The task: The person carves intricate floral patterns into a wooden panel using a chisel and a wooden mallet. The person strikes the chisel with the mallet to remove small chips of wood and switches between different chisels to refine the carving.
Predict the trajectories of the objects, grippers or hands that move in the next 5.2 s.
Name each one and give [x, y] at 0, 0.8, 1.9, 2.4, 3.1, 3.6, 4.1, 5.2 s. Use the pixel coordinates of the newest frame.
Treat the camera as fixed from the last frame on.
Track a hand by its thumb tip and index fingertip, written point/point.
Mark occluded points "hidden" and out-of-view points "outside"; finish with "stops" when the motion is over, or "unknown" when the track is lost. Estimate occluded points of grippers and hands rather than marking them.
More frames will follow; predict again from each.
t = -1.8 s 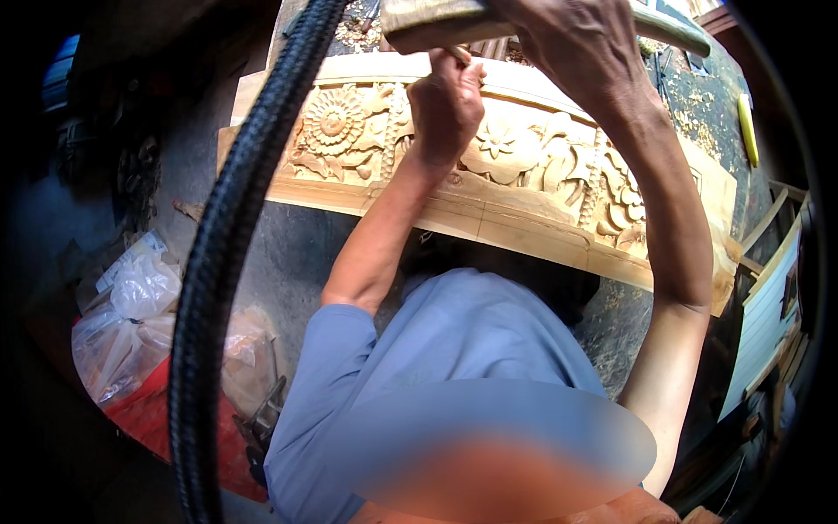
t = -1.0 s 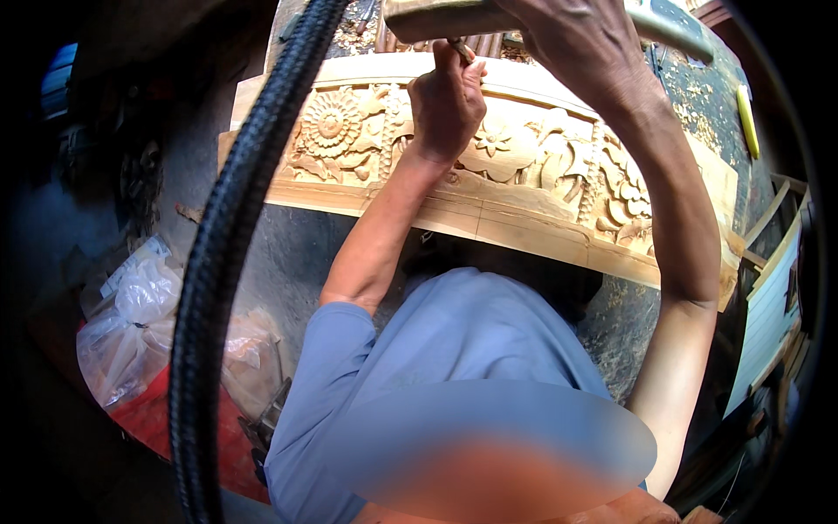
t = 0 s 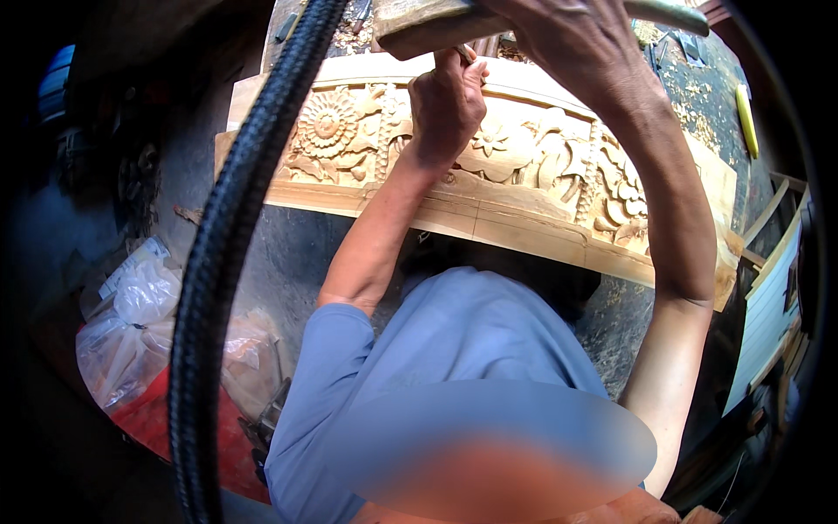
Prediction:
wooden mallet: [491, 18] hidden hidden hidden hidden hidden [540, 32] [585, 33]
carving chisel: [466, 54] [456, 45] [447, 49] [459, 47] [455, 46] [469, 45] [497, 62] [499, 38]
left hand: [476, 56]/[465, 56] [475, 52]/[467, 52] [475, 57]/[465, 57] [482, 57]/[472, 56] [480, 54]/[475, 58] [492, 57]/[483, 56] [504, 63]/[494, 60] [510, 60]/[502, 58]
right hand: outside outside outside outside outside outside outside [557, 28]/outside

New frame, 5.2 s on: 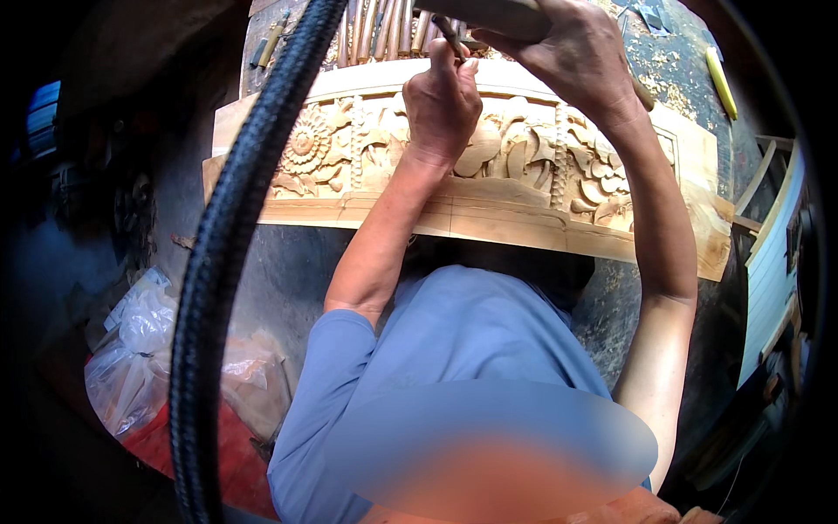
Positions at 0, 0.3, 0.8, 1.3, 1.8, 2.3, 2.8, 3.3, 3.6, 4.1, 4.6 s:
wooden mallet: [524, 18] hidden hidden hidden hidden [520, 23] [522, 21] [686, 62] [534, 27] [548, 20] [551, 23]
carving chisel: [452, 39] [428, 53] [430, 54] [437, 55] [437, 49] [472, 58] [477, 55] [446, 54] [486, 56] [467, 50] [462, 50]
left hand: [466, 58]/[458, 58] [453, 57]/[446, 62] [455, 57]/[449, 62] [459, 59]/[453, 63] [464, 57]/[459, 59] [481, 61]/[475, 63] [482, 62]/[473, 60] [475, 60]/[466, 59] [490, 63]/[482, 64] [478, 61]/[473, 63] [483, 58]/[478, 63]
right hand: [495, 19]/outside outside outside outside outside outside outside outside [546, 0]/outside outside outside

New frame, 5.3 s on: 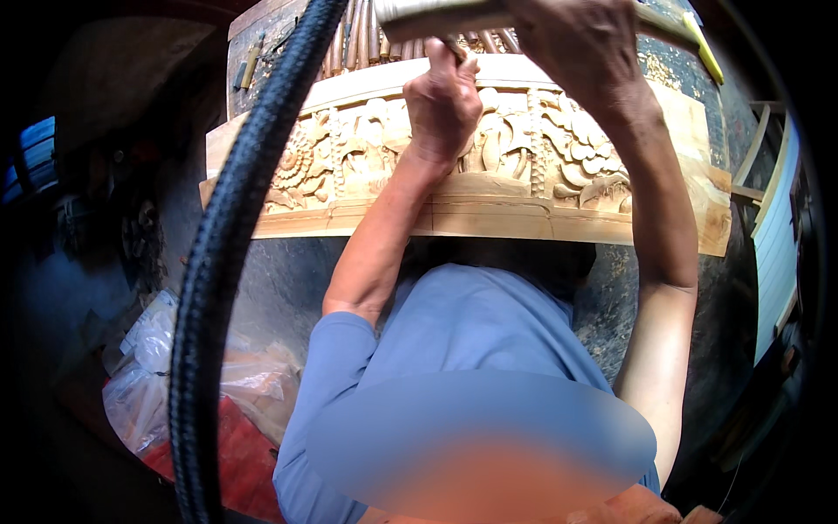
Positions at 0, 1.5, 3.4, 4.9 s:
wooden mallet: [504, 12] [507, 4] [541, 12] [674, 139]
carving chisel: [454, 48] [459, 42] [480, 41] [253, 128]
left hand: [462, 55]/[457, 58] [476, 54]/[470, 56] [491, 52]/[483, 52] [300, 110]/[296, 114]
right hand: outside outside outside [651, 140]/[690, 111]

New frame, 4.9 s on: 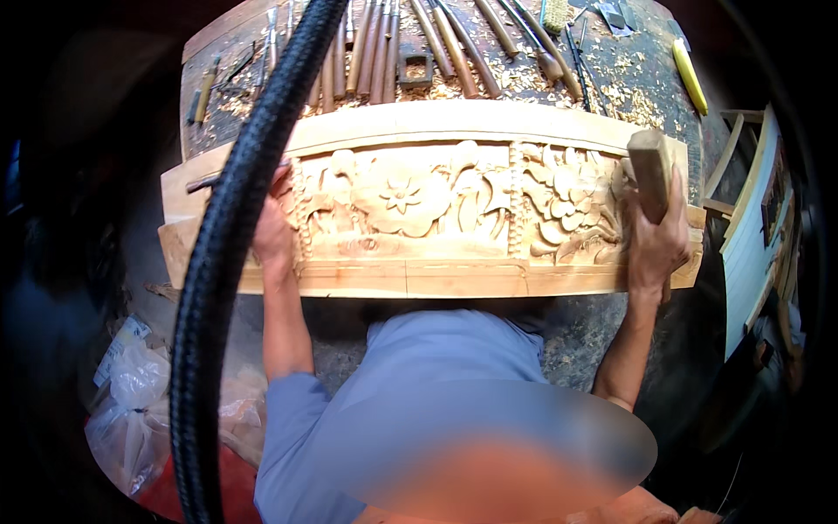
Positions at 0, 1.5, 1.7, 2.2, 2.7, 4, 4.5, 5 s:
wooden mallet: [653, 190] [635, 192] [637, 192] [639, 191] [644, 190] [670, 234] [679, 217] [384, 257]
carving chisel: [209, 182] [409, 38] [407, 36] [148, 154] [187, 257] [160, 243] [132, 238] [180, 164]
carved wooden panel: [406, 203] [413, 200] [411, 199] [394, 216] [409, 209] [366, 233] [320, 252] [303, 245]
left hand: [259, 160]/[255, 164] [420, 50]/[419, 44] [420, 50]/[421, 45] [157, 154]/[166, 157] [162, 248]/[168, 248] [171, 244]/[183, 247] [148, 245]/[154, 234] [189, 166]/[191, 160]
right hand: [630, 189]/[675, 163] [623, 186]/[654, 167] [622, 186]/[655, 170] [618, 183]/[654, 162] [625, 181]/[659, 164] [655, 214]/[690, 217] [665, 216]/[686, 223] [396, 250]/[369, 210]

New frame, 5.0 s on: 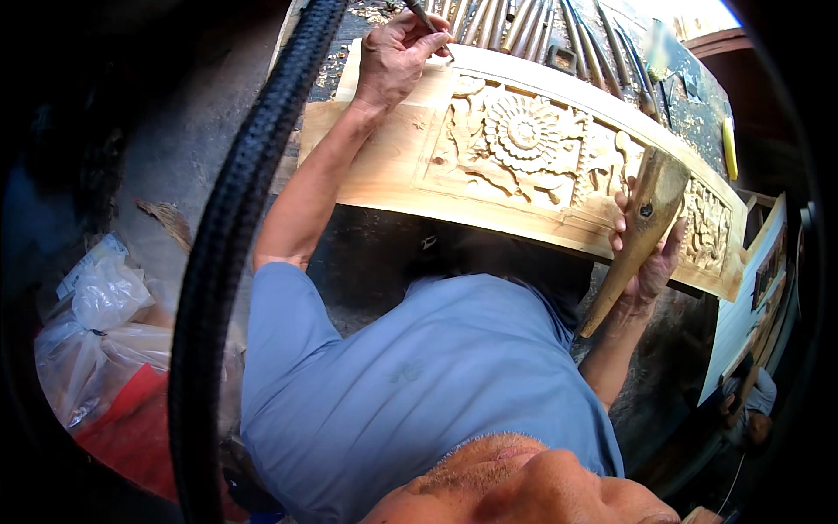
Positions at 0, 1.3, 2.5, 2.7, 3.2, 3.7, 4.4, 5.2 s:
wooden mallet: [646, 220] [659, 77] [552, 0] outside outside [598, 25] [578, 62] hidden
carving chisel: [427, 24] [464, 29] [479, 43] [452, 21] [459, 25] [462, 29] [444, 27] [457, 34]
carved wooden panel: [622, 183] [603, 160] stops
left hand: [444, 32]/[445, 28] [460, 51]/[460, 35] [470, 60]/[456, 52] [462, 45]/[464, 39] [459, 46]/[462, 42] [464, 61]/[456, 54] [456, 55]/[455, 52] [463, 55]/[456, 55]
right hand: [678, 217]/[633, 181] [612, 100]/[646, 72] outside unknown

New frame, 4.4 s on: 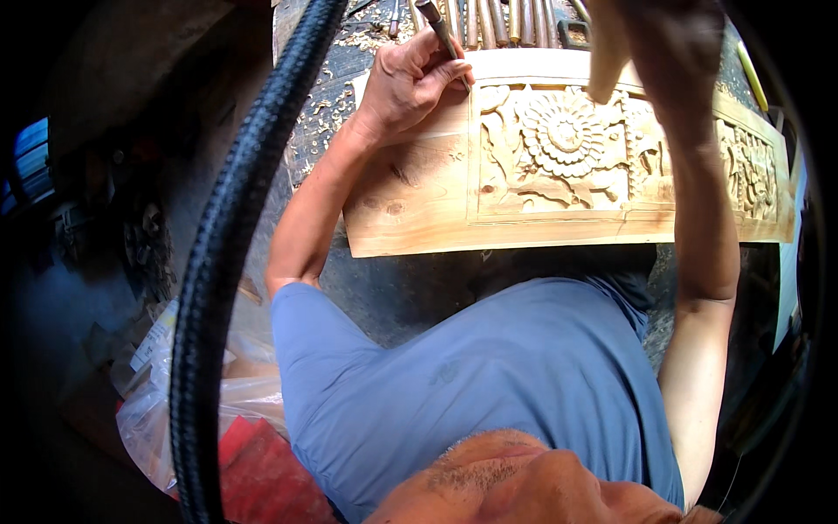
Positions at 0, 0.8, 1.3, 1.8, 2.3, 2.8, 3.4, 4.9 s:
wooden mallet: [608, 52] hidden hidden hidden hidden hidden [529, 30] [658, 171]
carving chisel: [444, 37] [461, 40] [458, 44] [448, 47] [453, 44] [455, 48] [474, 68] [365, 63]
carved wooden panel: [665, 164] [665, 164] [665, 164] [665, 164] [665, 164] [665, 164] [665, 164] [654, 147]
left hand: [468, 63]/[466, 60] [475, 61]/[468, 63] [475, 69]/[469, 67] [472, 72]/[465, 69] [473, 73]/[465, 71] [474, 75]/[466, 74] [471, 84]/[463, 79] [398, 65]/[387, 62]

